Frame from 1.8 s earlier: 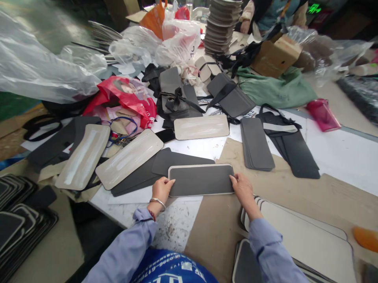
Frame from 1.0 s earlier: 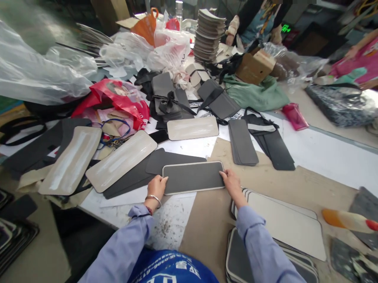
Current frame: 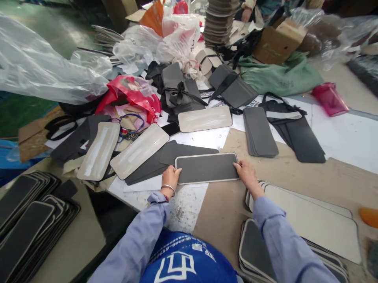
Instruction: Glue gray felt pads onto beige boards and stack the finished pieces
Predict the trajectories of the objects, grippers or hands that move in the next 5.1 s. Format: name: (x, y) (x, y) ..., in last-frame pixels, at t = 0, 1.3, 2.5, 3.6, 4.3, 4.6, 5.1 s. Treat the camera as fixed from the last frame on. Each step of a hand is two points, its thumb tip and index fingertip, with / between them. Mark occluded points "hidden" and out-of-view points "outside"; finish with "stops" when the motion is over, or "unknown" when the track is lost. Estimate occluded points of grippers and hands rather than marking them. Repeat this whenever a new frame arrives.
gray felt pad on beige board: (207, 168) (207, 165) (205, 166) (196, 179) stops
beige board with glue: (205, 119) (205, 119) (205, 119) (205, 119) (204, 120) (207, 122) (205, 186)
left hand: (180, 169)/(177, 173) (201, 175)/(204, 164) (197, 170)/(190, 155) (163, 165)/(163, 163) (177, 125)/(179, 124) (178, 123)/(180, 123) (166, 182)/(168, 185)
right hand: (234, 163)/(236, 166) (212, 163)/(215, 150) (223, 161)/(226, 150) (229, 165)/(230, 170) (232, 120)/(232, 121) (236, 123)/(236, 126) (242, 194)/(244, 198)

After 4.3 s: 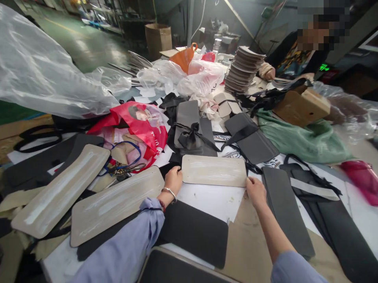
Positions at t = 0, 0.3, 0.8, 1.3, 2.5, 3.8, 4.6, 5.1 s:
beige board with glue: (214, 171) (218, 177) outside outside outside outside outside outside
gray felt pad: (190, 231) (190, 231) (190, 231) (184, 236) outside outside outside outside
left hand: (180, 171)/(182, 168) (181, 171)/(184, 172) outside (148, 228)/(146, 220) outside/(132, 275) outside outside outside
right hand: (248, 180)/(247, 178) (254, 189)/(253, 190) outside (224, 251)/(231, 247) outside outside outside outside

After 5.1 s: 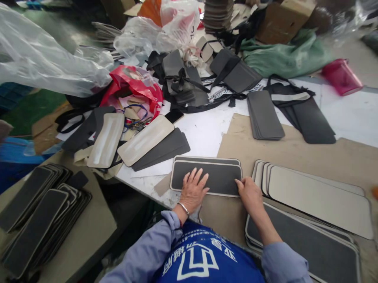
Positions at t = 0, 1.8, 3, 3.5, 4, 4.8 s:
gray felt pad: (208, 178) (203, 173) (226, 165) (214, 165) (202, 164) (194, 162)
left hand: (204, 186)/(204, 174) (180, 173)/(176, 162) unknown
right hand: (237, 180)/(240, 183) (230, 172)/(234, 160) (237, 179)/(236, 178) unknown

